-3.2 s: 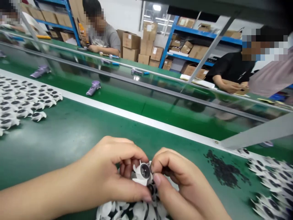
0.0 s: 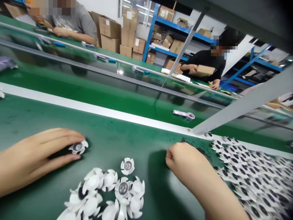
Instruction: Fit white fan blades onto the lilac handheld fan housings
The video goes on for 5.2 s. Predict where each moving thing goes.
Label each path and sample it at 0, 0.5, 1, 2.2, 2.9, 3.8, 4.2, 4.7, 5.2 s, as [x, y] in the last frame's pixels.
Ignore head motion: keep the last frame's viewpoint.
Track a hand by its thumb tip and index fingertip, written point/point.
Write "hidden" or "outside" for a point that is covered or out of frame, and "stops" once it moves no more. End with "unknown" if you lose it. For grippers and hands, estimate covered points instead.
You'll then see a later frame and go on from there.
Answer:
white fan blade: hidden [107, 178] [100, 157] [91, 159] [72, 131] [71, 135] [68, 138] [69, 140] [54, 146]
lilac fan housing: [184, 115] [184, 115] [184, 115] [184, 115] [144, 109] [76, 145] [76, 139] [61, 146] hidden
right hand: [176, 161]/[177, 166] [124, 179]/[121, 185] [141, 147]/[140, 150] unknown

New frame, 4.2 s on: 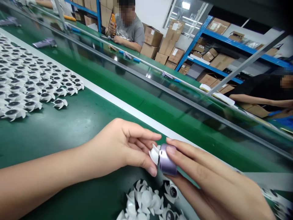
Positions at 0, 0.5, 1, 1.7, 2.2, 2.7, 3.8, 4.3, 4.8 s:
white fan blade: [155, 155] [155, 156] [162, 168] hidden hidden hidden hidden hidden hidden
lilac fan housing: [168, 161] [165, 169] hidden [196, 125] [205, 127] stops
white fan blade: hidden hidden hidden [146, 193] [158, 184] [171, 175] [150, 161] outside hidden
left hand: [158, 175]/[164, 142] [159, 176]/[159, 147] [162, 187]/[168, 150] [143, 213]/[156, 197] unknown
right hand: [176, 174]/[167, 152] [170, 178]/[166, 154] [168, 201]/[177, 146] [190, 140]/[190, 135] [186, 179]/[183, 180] [191, 186]/[186, 186] unknown

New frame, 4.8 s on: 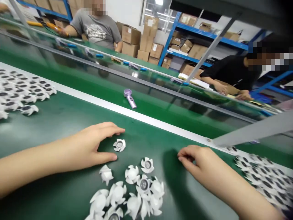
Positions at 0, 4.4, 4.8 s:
white fan blade: hidden [120, 135] [131, 153]
left hand: [118, 154]/[125, 133] [118, 137]/[122, 132] [123, 149]/[134, 144]
right hand: [183, 156]/[179, 160] [193, 163]/[192, 170] [144, 154]/[141, 156]

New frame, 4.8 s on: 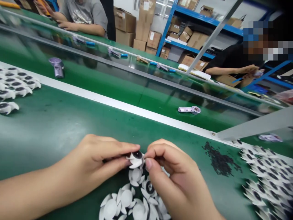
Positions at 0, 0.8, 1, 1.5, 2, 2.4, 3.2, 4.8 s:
white fan blade: [136, 159] [128, 168] [127, 168] [121, 142] [103, 130] [97, 136] [94, 138] hidden
lilac fan housing: [190, 110] [190, 110] [190, 110] [190, 110] [158, 111] [114, 135] [87, 139] [133, 72]
left hand: [126, 154]/[139, 148] [127, 177]/[135, 158] [127, 178]/[134, 159] [118, 154]/[123, 142] [105, 147]/[105, 122] [100, 155]/[100, 129] [91, 158]/[106, 120] unknown
right hand: [154, 161]/[151, 166] [138, 165]/[136, 171] [140, 166]/[136, 169] [170, 111]/[183, 94] [158, 113]/[163, 101] [122, 145]/[112, 119] [116, 154]/[96, 130] [188, 182]/[191, 147]

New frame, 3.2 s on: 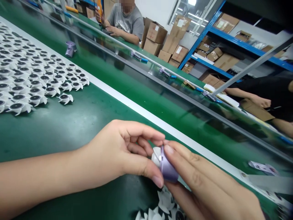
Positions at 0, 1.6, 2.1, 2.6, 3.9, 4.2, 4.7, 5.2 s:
lilac fan housing: [168, 165] [182, 94] stops
white fan blade: hidden hidden hidden [191, 152] [203, 145] [202, 145] [188, 136] [208, 126]
lilac fan housing: [263, 167] [263, 167] [263, 167] [263, 167] [263, 167] [263, 167] [198, 124] [206, 143]
right hand: [172, 180]/[163, 152] outside/[222, 184] outside outside [212, 151]/[211, 153] [210, 150]/[209, 152] [207, 131]/[213, 118] [220, 143]/[225, 129]

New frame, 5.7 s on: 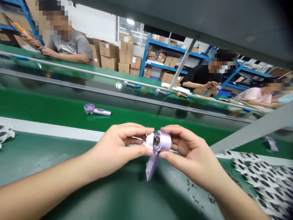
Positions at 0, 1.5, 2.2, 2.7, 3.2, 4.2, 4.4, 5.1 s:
white fan blade: [149, 141] [150, 145] hidden hidden [152, 151] [157, 159] [154, 163] hidden
lilac fan housing: [157, 150] [159, 149] [175, 156] [173, 157] [171, 159] [157, 158] [153, 155] [162, 123]
left hand: [155, 152]/[155, 134] [158, 155]/[159, 139] unknown
right hand: [160, 153]/[163, 135] [162, 157]/[159, 137] [162, 170]/[159, 130] unknown

